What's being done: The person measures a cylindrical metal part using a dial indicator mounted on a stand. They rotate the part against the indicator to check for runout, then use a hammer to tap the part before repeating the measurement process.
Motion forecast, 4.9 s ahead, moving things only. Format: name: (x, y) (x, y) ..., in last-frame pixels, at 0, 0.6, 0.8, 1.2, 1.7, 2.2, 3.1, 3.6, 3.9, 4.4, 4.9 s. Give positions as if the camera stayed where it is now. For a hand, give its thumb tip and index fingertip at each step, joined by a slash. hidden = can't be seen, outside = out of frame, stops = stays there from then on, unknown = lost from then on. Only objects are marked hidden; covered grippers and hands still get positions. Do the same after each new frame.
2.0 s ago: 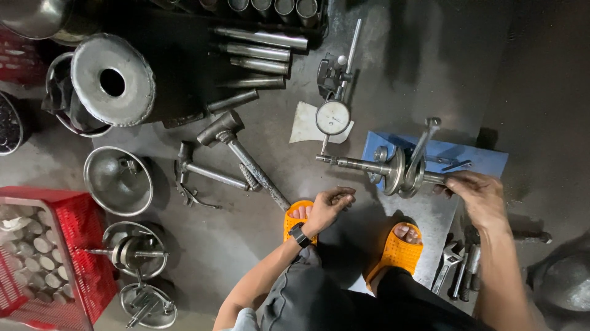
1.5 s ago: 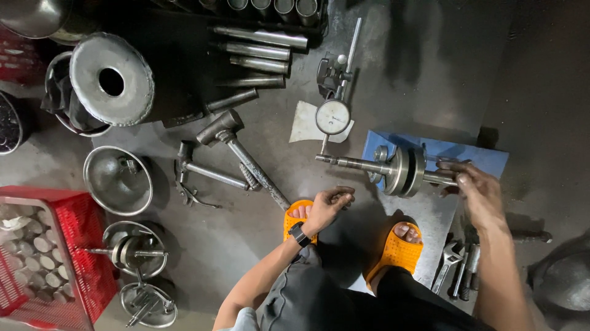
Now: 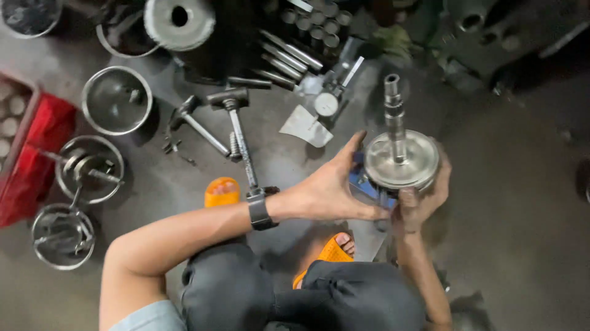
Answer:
steel crankshaft with connecting rod: (401, 158) (172, 68) (115, 67) (122, 51) (134, 42) (115, 41) (182, 116) (395, 164) (377, 164) (367, 162) (363, 163)
large metal hammer: (236, 124) (236, 124) (236, 124) (260, 123) (152, 22) (160, 11) (245, 122) stops
left hand: (390, 218)/(365, 127) (152, 76)/(171, 79) (99, 72)/(109, 76) (104, 51)/(119, 55) (116, 39)/(132, 51) (103, 40)/(108, 53) (166, 121)/(186, 148) (345, 153)/(351, 131) (344, 150)/(348, 145) (342, 154)/(341, 153) (339, 151)/(337, 151)
right hand: (403, 189)/(433, 142) (227, 57)/(226, 41) (219, 108)/(240, 111) (245, 113)/(255, 112) (141, 10)/(138, 23) (142, 6)/(146, 16) (220, 147)/(229, 117) (417, 186)/(420, 192) (395, 185)/(404, 184) (382, 178)/(388, 175) (384, 180)/(391, 173)

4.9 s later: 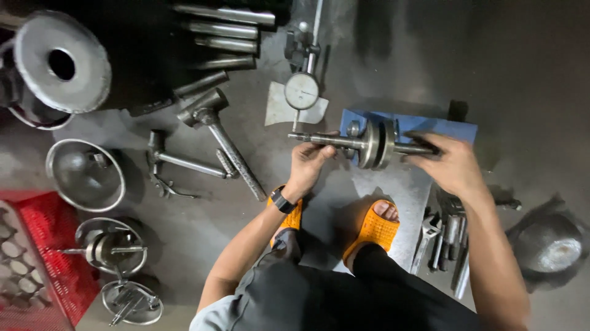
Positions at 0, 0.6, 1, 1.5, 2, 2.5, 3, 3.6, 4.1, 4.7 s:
left hand: (337, 144)/(335, 142) (329, 186)/(335, 176) (329, 183)/(336, 174) (318, 166)/(322, 165) (281, 75)/(288, 27) (291, 74)/(290, 28) (295, 74)/(289, 29) (295, 73)/(290, 28) (295, 74)/(288, 29) (300, 71)/(289, 29)
right hand: (408, 156)/(415, 141) (423, 153)/(421, 151) (422, 154)/(416, 154) (419, 155)/(416, 143) (414, 168)/(417, 141) (438, 147)/(446, 155) (427, 156)/(426, 147) (420, 164)/(421, 153) (427, 157)/(428, 153) (421, 152)/(416, 146)

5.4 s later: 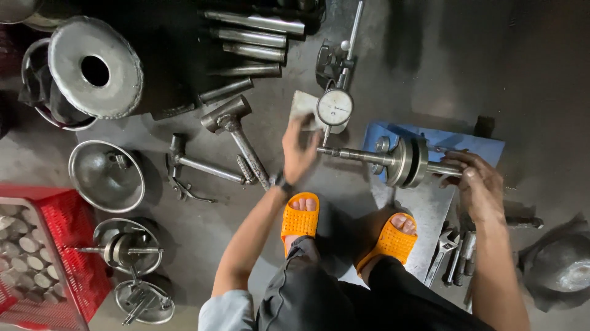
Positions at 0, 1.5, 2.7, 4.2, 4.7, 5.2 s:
steel crankshaft with connecting rod: (406, 162) outside (574, 267) (400, 160) stops
left hand: (319, 131)/(313, 114) (520, 222)/(514, 200) (553, 278)/(550, 253) (358, 183)/(358, 165) (355, 200)/(358, 189) (353, 197)/(357, 187)
right hand: (464, 168)/(453, 159) outside (588, 294)/outside (462, 164)/(450, 185) (447, 177)/(450, 167) (449, 172)/(448, 169)

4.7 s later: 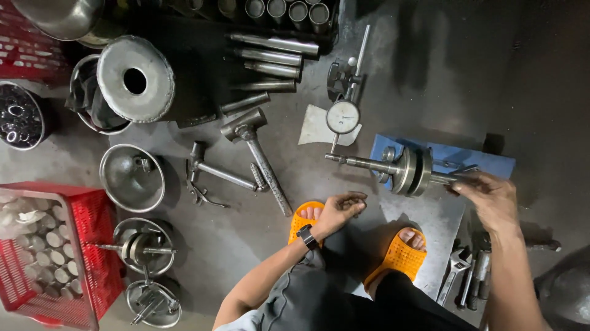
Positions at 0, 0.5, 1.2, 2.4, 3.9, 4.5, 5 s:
left hand: (364, 208)/(367, 198) (362, 204)/(366, 196) (360, 203)/(365, 194) (327, 98)/(333, 57) (339, 91)/(334, 58) stops
right hand: (455, 188)/(458, 179) (457, 184)/(456, 181) (458, 192)/(459, 161) (454, 187)/(454, 183) (466, 183)/(464, 176) (458, 192)/(460, 176) (460, 186)/(458, 185)

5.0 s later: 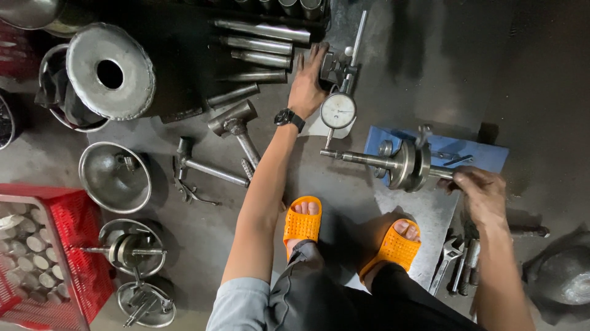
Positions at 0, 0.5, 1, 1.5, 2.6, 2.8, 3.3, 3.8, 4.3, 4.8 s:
steel crankshaft with connecting rod: (408, 165) (408, 165) (408, 166) (406, 166) (407, 166) (407, 166) (409, 168) (413, 169) (433, 199) (438, 285)
left hand: (331, 84)/(324, 44) (337, 194)/(339, 187) (339, 204)/(341, 199) (338, 203)/(341, 199) (339, 203)/(341, 199) (339, 204)/(342, 199) (353, 186)/(348, 169) (368, 161)/(367, 153) (312, 205)/(313, 200) (422, 253)/(457, 244)
right hand: (456, 177)/(455, 176) (455, 179)/(452, 166) (450, 185)/(455, 169) (469, 170)/(470, 184) (454, 180)/(454, 176) (450, 184)/(454, 171) (462, 154)/(457, 142) (416, 179)/(419, 152) (439, 228)/(437, 224) (479, 324)/(502, 308)

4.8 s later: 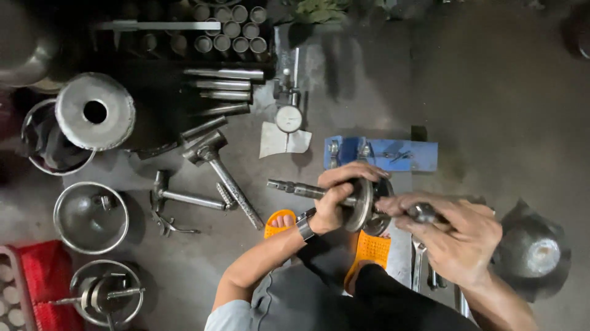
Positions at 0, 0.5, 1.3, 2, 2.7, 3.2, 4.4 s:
steel crankshaft with connecting rod: (364, 204) (382, 196) (363, 162) (352, 149) (353, 161) (353, 163) (355, 165)
dial indicator on stand: (289, 109) (289, 109) (289, 109) (289, 109) (288, 106) (294, 113) (323, 116)
left hand: (351, 187)/(376, 178) (379, 167)/(407, 171) (330, 185)/(324, 159) (322, 155)/(321, 156) (295, 119)/(268, 85) (282, 103)/(286, 77) (305, 113)/(303, 76)
right hand: (391, 217)/(400, 199) (425, 239)/(435, 210) (375, 178)/(384, 159) (350, 155)/(360, 147) (407, 153)/(406, 167) (405, 169)/(405, 155) (410, 164)/(409, 160)

